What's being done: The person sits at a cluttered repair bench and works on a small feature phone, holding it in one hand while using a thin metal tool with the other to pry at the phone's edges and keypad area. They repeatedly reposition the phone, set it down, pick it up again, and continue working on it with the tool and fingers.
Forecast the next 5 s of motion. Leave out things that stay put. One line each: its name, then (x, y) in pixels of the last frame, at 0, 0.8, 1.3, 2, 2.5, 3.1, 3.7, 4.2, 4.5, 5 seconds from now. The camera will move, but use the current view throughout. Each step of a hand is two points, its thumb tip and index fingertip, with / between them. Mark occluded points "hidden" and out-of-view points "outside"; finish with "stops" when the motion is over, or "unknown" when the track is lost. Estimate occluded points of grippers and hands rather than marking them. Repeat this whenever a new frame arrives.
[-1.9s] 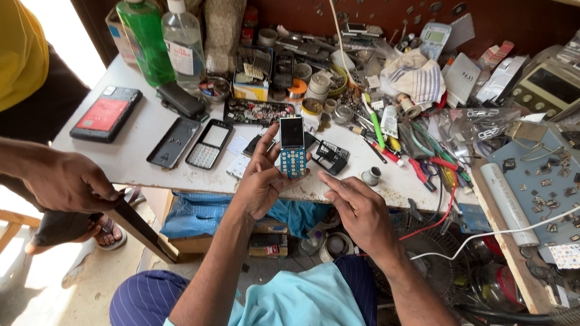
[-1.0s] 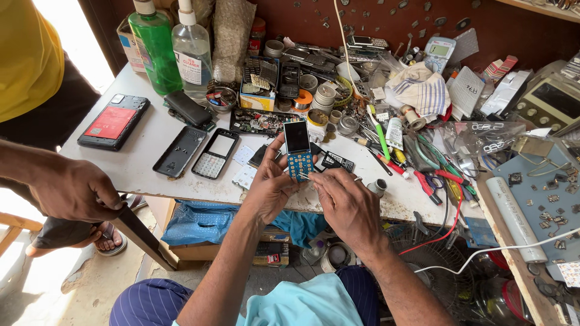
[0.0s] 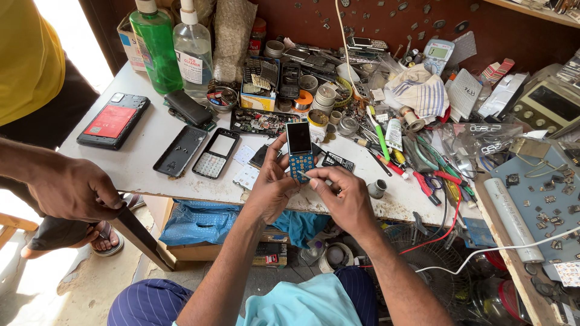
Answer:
thin metal tweezers: (319, 180) (309, 178) (308, 179) (310, 179) (324, 184) (334, 177) (313, 181) (324, 184) (329, 178) (312, 179)
right hand: (311, 180)/(307, 171) (315, 186)/(309, 173) (314, 183)/(309, 173) (316, 185)/(311, 173) (314, 182)/(310, 173) (324, 180)/(320, 170) (317, 185)/(312, 173) (316, 183)/(312, 174) (320, 178)/(316, 168) (316, 185)/(312, 173)

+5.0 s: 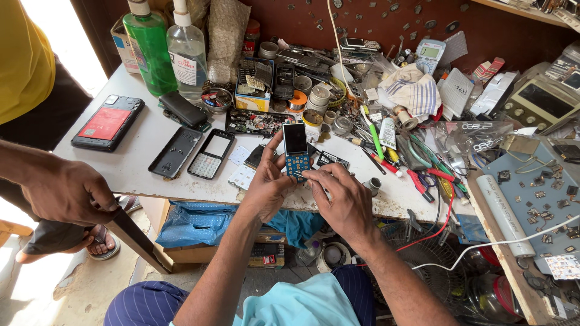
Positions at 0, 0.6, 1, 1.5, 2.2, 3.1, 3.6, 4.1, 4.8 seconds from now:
blue phone circuit board with screen: (296, 153) (297, 154) (299, 154) (300, 156) (302, 157) (298, 159) (288, 170) (300, 193) (294, 178)
thin metal tweezers: (306, 178) (319, 183) (310, 179) (311, 178) (316, 176) (312, 180) (311, 182) (320, 206) (334, 244)
left hand: (297, 183)/(282, 131) (296, 184)/(282, 131) (299, 184)/(284, 131) (296, 189)/(285, 128) (298, 189)/(301, 139) (296, 184)/(291, 136) (287, 199)/(277, 146) (301, 215)/(285, 165) (285, 204)/(271, 164)
right hand: (310, 183)/(307, 172) (311, 183)/(308, 177) (315, 177)/(318, 176) (313, 175)/(321, 168) (319, 172)/(319, 175) (311, 194)/(317, 171) (310, 186)/(310, 181) (343, 223)/(352, 238) (332, 246)/(330, 240)

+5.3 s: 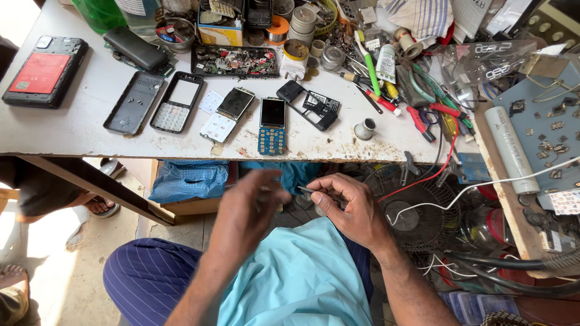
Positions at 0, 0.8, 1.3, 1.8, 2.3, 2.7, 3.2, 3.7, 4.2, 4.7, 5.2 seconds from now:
blue phone circuit board with screen: (273, 127) (273, 127) (273, 127) (273, 127) (273, 127) (273, 127) (274, 139) (281, 132) (284, 89) (278, 85) (278, 86)
thin metal tweezers: (319, 194) (286, 210) (298, 197) (288, 204) (282, 200) (299, 173) (283, 176) (340, 165) (340, 114) (326, 106) (329, 115)
left hand: (280, 195)/(274, 171) (269, 207)/(268, 213) (259, 195)/(260, 202) (274, 203)/(274, 204) (266, 205)/(263, 199) (234, 180)/(233, 191) (251, 161)/(242, 145) (285, 155)/(269, 105) (285, 121)/(280, 63) (284, 118)/(270, 59) (286, 116)/(268, 60)
right hand: (314, 196)/(312, 188) (289, 213)/(291, 207) (299, 202)/(305, 195) (287, 207)/(293, 201) (292, 201)/(297, 196) (287, 184)/(303, 154) (287, 170)/(279, 152) (315, 172)/(330, 146) (345, 118)/(339, 95) (331, 111)/(320, 102) (306, 120)/(312, 110)

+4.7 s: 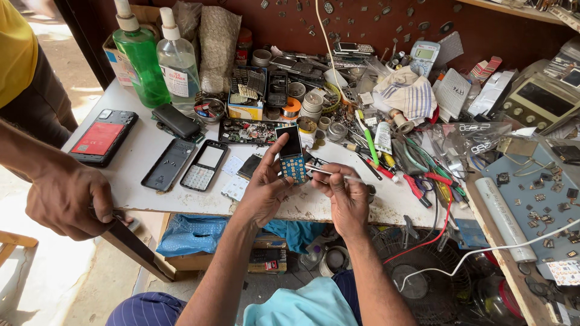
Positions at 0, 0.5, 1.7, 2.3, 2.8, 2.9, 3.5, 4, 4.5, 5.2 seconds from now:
thin metal tweezers: (332, 173) (334, 181) (334, 184) (337, 188) (336, 186) stops
right hand: (336, 178)/(326, 169) (314, 184)/(319, 177) (313, 185)/(318, 180) (316, 187)/(321, 181) (315, 185)/(320, 180) stops

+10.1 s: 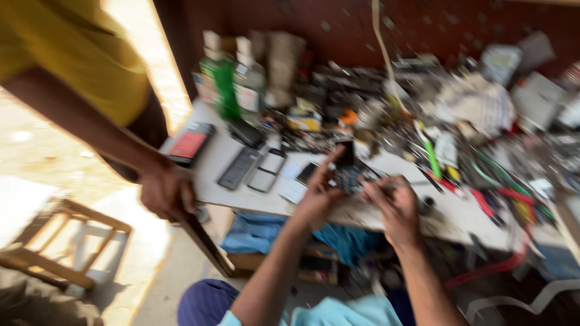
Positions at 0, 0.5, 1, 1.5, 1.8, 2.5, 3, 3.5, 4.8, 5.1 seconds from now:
blue phone circuit board with screen: (345, 168) (346, 167) (346, 168) (347, 168) (340, 165) (345, 167) (337, 163) stops
thin metal tweezers: (396, 186) (403, 187) (398, 191) (399, 185) (385, 182) (399, 185) (378, 184) (363, 188) (381, 219) (399, 224)
left hand: (343, 196)/(340, 150) (350, 193)/(341, 147) (348, 197)/(341, 148) (349, 195)/(331, 143) (342, 188)/(326, 150) (351, 187)/(338, 144) (341, 189)/(330, 152) (341, 187)/(329, 154) (340, 191)/(329, 155) (341, 192)/(329, 155)
right hand: (372, 188)/(379, 187) (382, 188)/(386, 184) (383, 196)/(386, 183) (390, 191)/(390, 182) (387, 189)/(387, 179) (391, 184)/(386, 184) (378, 186)/(375, 174) (365, 195)/(362, 185) (358, 215)/(382, 216) (350, 246)/(382, 222)

